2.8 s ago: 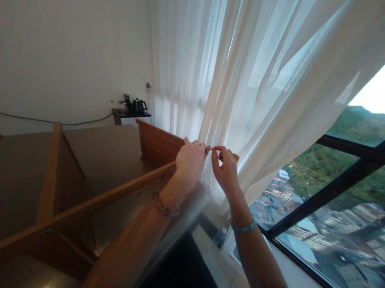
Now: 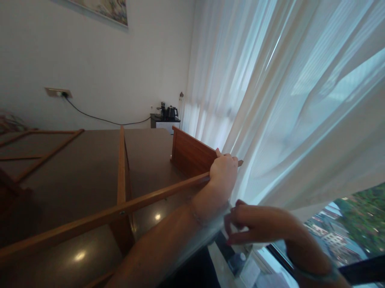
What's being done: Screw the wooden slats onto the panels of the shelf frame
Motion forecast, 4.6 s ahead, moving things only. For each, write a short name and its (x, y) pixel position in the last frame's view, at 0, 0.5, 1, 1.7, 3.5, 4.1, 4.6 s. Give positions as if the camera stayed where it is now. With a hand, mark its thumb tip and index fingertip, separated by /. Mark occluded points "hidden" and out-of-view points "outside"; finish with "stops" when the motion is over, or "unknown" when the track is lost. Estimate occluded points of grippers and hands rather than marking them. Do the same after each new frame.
wooden shelf panel: (192, 155) (193, 154) (204, 144) (234, 134) (202, 150) stops
left hand: (234, 167)/(232, 163) (235, 170)/(232, 161) (245, 172)/(244, 148) (227, 149)/(218, 144) (230, 158)/(229, 156) (234, 170)/(229, 158) (234, 168)/(230, 155)
right hand: (231, 222)/(235, 222) (197, 150)/(205, 149) (206, 137)/(211, 139) (243, 124)/(245, 124) (202, 144)/(204, 149) unknown

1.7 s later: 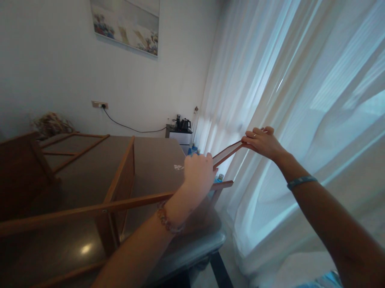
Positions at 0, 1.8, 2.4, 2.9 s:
wooden shelf panel: (227, 154) (198, 165) stops
left hand: (215, 168)/(208, 161) (219, 176)/(221, 175) (222, 189)/(220, 176) (222, 187)/(222, 174)
right hand: (240, 143)/(244, 143) (200, 159)/(201, 164) unknown

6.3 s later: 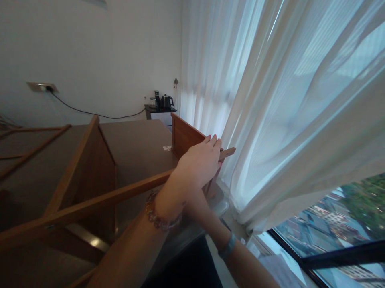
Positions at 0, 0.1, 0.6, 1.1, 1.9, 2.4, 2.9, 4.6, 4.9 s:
wooden shelf panel: (188, 142) (188, 142) (188, 142) (188, 142) (188, 142) (188, 142) (194, 170) (193, 136) (193, 136)
small metal screw: hidden hidden (248, 168) hidden hidden (194, 199) hidden hidden hidden

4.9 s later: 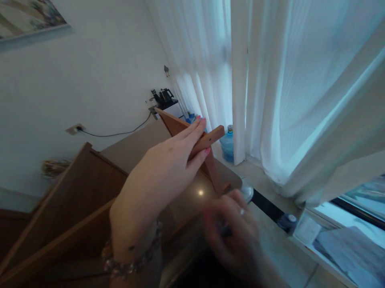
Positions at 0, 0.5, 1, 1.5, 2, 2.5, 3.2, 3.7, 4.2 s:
small metal screw: hidden hidden hidden (217, 148) (214, 142) (209, 142) (211, 145) (213, 147) hidden
left hand: (206, 149)/(208, 121) (205, 149)/(207, 121) (206, 149)/(208, 122) (207, 149)/(209, 122) (205, 151)/(206, 122) (205, 152)/(211, 122) (206, 151)/(207, 124) (212, 147)/(212, 129) (215, 147)/(212, 128)
right hand: (210, 207)/(206, 208) (181, 204)/(181, 195) (183, 205)/(185, 207) (227, 147)/(224, 161) (222, 140)/(215, 153) (221, 138)/(211, 148) (212, 137)/(214, 145) (214, 137)/(224, 132) (217, 135)/(213, 132)

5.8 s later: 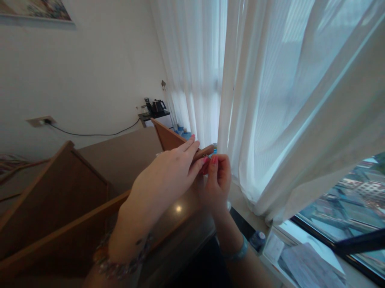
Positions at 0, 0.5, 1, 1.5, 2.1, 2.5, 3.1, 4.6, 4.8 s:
small metal hex key: (212, 157) (218, 157) (220, 161) (223, 165) hidden hidden hidden (213, 157) (213, 157)
right hand: (213, 160)/(207, 164) (211, 161)/(213, 159) (212, 154)/(213, 158) (210, 160)/(206, 153) (207, 157)/(203, 154) (207, 156)/(203, 155) (212, 155)/(213, 150) (220, 162)/(223, 157) (218, 157)/(216, 158)

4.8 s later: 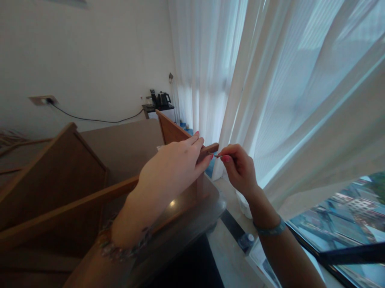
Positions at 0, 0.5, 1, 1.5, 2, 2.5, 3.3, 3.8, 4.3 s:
small metal hex key: (217, 156) (217, 154) (216, 154) (214, 156) (212, 157) (211, 161) (213, 157) (216, 154) (212, 155)
right hand: (222, 156)/(220, 157) (223, 150)/(219, 155) (219, 151)/(217, 155) (219, 156)/(216, 157) (215, 161)/(213, 160) (214, 161)/(209, 164) (220, 156)/(215, 160) (221, 156)/(216, 158) (217, 159)/(212, 161)

